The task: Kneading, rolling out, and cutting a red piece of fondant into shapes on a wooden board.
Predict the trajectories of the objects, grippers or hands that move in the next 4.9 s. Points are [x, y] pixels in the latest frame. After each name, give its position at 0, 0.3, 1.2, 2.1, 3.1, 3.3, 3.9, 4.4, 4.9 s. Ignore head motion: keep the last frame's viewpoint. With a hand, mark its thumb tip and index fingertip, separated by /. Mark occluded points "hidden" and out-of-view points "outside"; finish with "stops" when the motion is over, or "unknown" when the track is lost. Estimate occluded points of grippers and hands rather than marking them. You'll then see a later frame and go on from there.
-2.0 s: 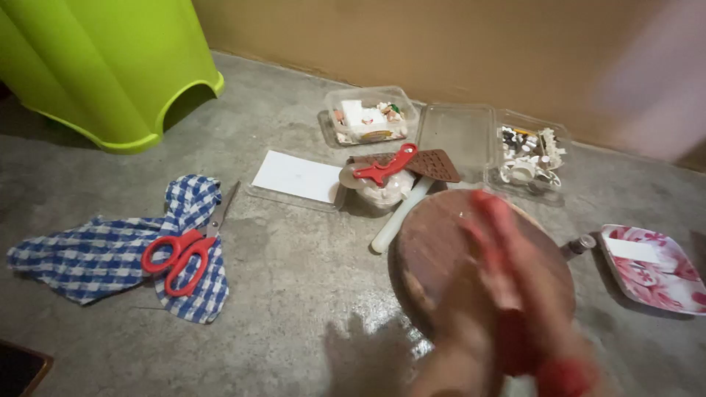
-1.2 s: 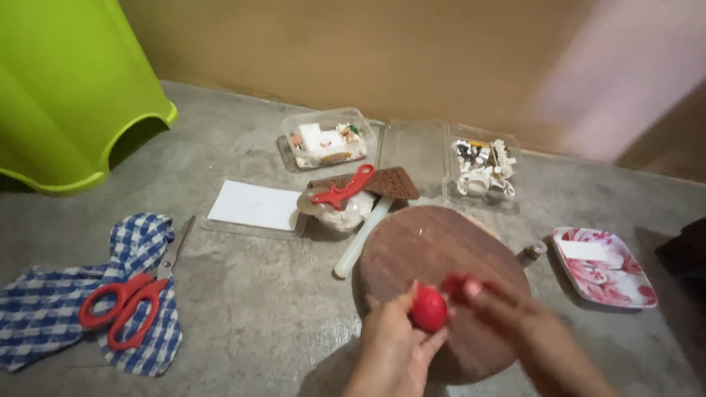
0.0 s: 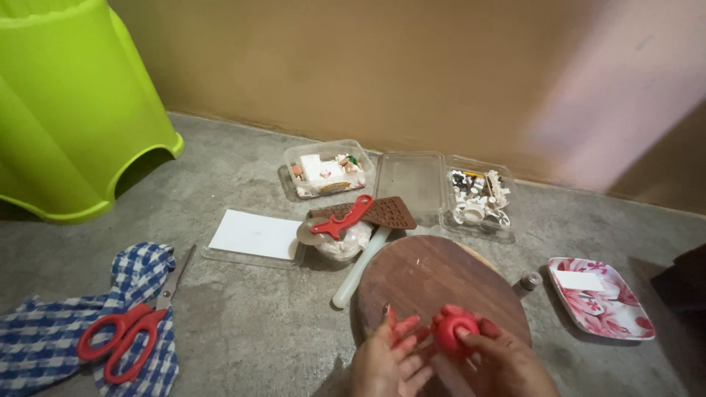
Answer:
red fondant: [455, 333] [406, 347] hidden hidden [428, 335] [437, 302] [471, 296] [534, 312] [493, 302]
left hand: [384, 313]/[415, 320] [392, 313]/[414, 307] [380, 282]/[425, 265] [367, 286]/[403, 256] [336, 259]/[356, 242] [342, 264]/[353, 246] [350, 279]/[350, 266] [370, 300]/[357, 295] [338, 287]/[347, 293]
right hand: [467, 331]/[452, 314] [451, 333]/[426, 306] [412, 271]/[427, 250] [373, 357]/[362, 293] [446, 317]/[419, 308] [434, 296]/[426, 283] [481, 283]/[467, 283] [508, 311]/[517, 306] [501, 322]/[493, 331]

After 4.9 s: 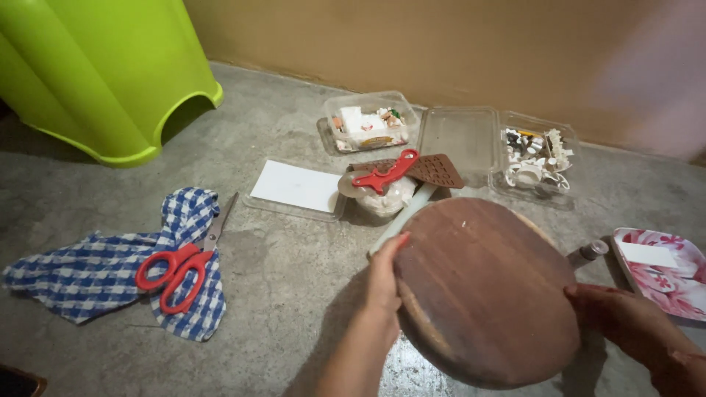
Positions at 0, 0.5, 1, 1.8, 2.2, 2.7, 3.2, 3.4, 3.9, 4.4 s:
red fondant: [569, 266] [519, 248] [441, 256] stops
round wooden board: [487, 290] [451, 301] [421, 267] stops
red-handled wheel cutter: [384, 175] [384, 175] [384, 175] [359, 157] [364, 132] [397, 140] [438, 150] stops
brown silicone mold: [426, 170] [426, 170] [426, 170] [426, 170] [417, 159] [389, 152] [408, 150] stops
left hand: [407, 234]/[409, 244] [398, 213]/[370, 214] [333, 115]/[353, 110] [346, 120]/[352, 120] [336, 130]/[346, 130] [338, 134]/[346, 144] [339, 143]/[351, 148] [342, 149]/[353, 153] [343, 147]/[361, 153] [343, 147]/[354, 157]
right hand: [573, 289]/[559, 298] [508, 250]/[517, 231] [451, 158]/[441, 155] [376, 179]/[378, 161] [383, 166]/[394, 147] [397, 153]/[395, 145] [368, 175]/[371, 179] [368, 174]/[372, 178] [368, 177]/[372, 177] [369, 170]/[368, 167]

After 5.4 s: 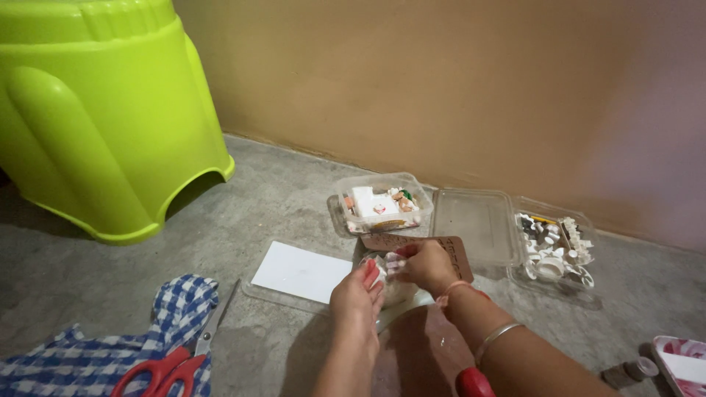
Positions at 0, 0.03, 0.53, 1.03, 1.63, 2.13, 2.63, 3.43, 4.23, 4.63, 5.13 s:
red fondant: [474, 384] [474, 384] [474, 384] [474, 384] [474, 384] [474, 384] [481, 390] outside outside outside outside
left hand: [362, 264]/[373, 263] [362, 267]/[373, 265] [370, 293]/[387, 292] [434, 371]/[447, 365] [430, 358]/[448, 361] unknown
right hand: [403, 262]/[397, 254] [403, 261]/[398, 253] [407, 267]/[399, 263] [478, 384]/[474, 371] [447, 392]/[439, 357] [544, 375]/[517, 347] unknown

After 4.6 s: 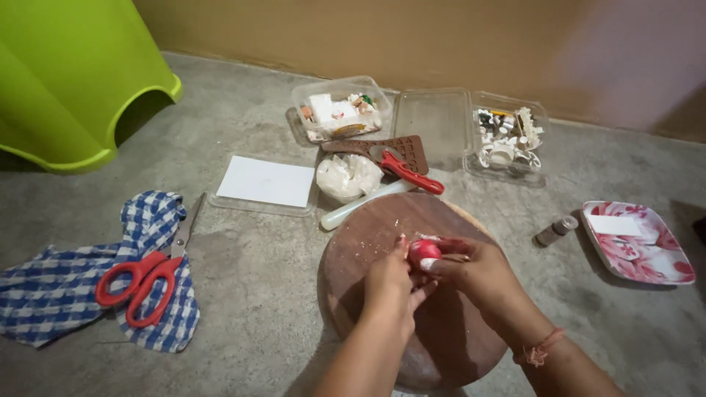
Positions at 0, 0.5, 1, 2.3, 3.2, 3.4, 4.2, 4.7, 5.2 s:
red fondant: [424, 254] [420, 275] hidden [434, 252] [425, 246] [425, 242] [411, 248] [425, 247] [425, 234]
left hand: [404, 243]/[417, 244] [400, 253]/[412, 246] [387, 247]/[395, 239] [405, 248]/[409, 243] [402, 236]/[406, 242] [396, 241]/[403, 242] [427, 258]/[418, 240] [436, 265]/[422, 247] [402, 234]/[408, 231]
right hand: [431, 259]/[423, 247] [415, 287]/[421, 267] [432, 288]/[437, 252] [429, 257]/[435, 250] [444, 242]/[435, 235] [451, 237]/[448, 230] [469, 241]/[457, 239] [438, 249]/[433, 236] [461, 228]/[447, 225]

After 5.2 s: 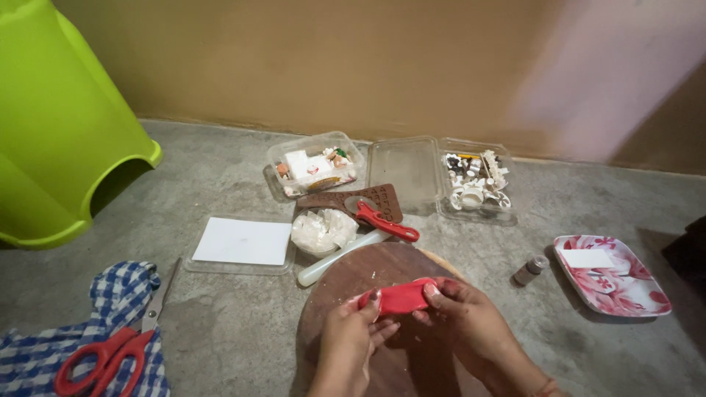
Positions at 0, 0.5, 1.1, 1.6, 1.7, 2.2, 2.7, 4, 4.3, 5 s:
red fondant: [399, 298] [394, 307] [390, 299] [405, 297] [411, 300] [402, 293] [412, 289] [417, 293] [385, 305] hidden
left hand: [376, 300]/[383, 295] [371, 282]/[394, 293] [378, 290]/[373, 285] [384, 281]/[398, 292] [395, 290]/[400, 290] [383, 290]/[386, 275] [406, 293]/[409, 276] [383, 279]/[381, 255] [352, 292]/[381, 289] [371, 284]/[405, 271]
right hand: [432, 290]/[419, 287] [405, 309]/[396, 295] [421, 293]/[404, 295] [410, 308]/[400, 301] [417, 304]/[407, 300] [429, 271]/[401, 286] [420, 301]/[407, 291] [426, 293]/[411, 282] [403, 313]/[381, 294] [392, 292]/[384, 251]

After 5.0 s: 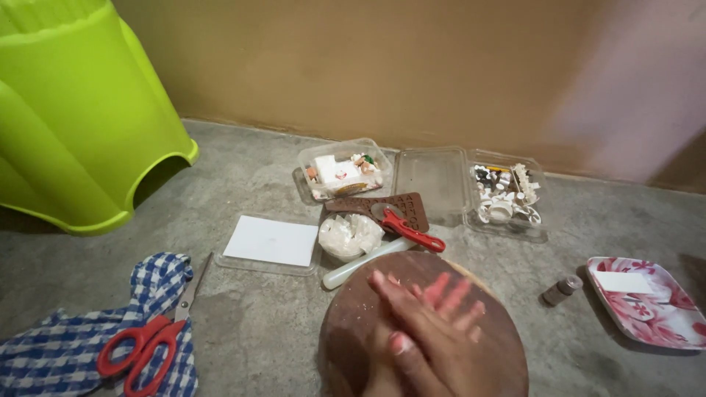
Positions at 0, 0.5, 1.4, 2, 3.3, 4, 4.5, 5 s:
red fondant: hidden hidden [425, 351] [424, 314] [406, 333] hidden hidden hidden
left hand: [405, 291]/[439, 280] [387, 285]/[443, 265] [386, 277]/[433, 263] [349, 271]/[406, 283] [367, 291]/[397, 295] [396, 293]/[429, 289] [413, 291]/[454, 273] [434, 333]/[470, 320]
right hand: [436, 301]/[426, 259] [380, 356]/[373, 294] [503, 313]/[419, 237] [430, 312]/[426, 307] [404, 340]/[406, 298] [402, 305]/[391, 268] [429, 283]/[438, 247] [432, 296]/[433, 238]

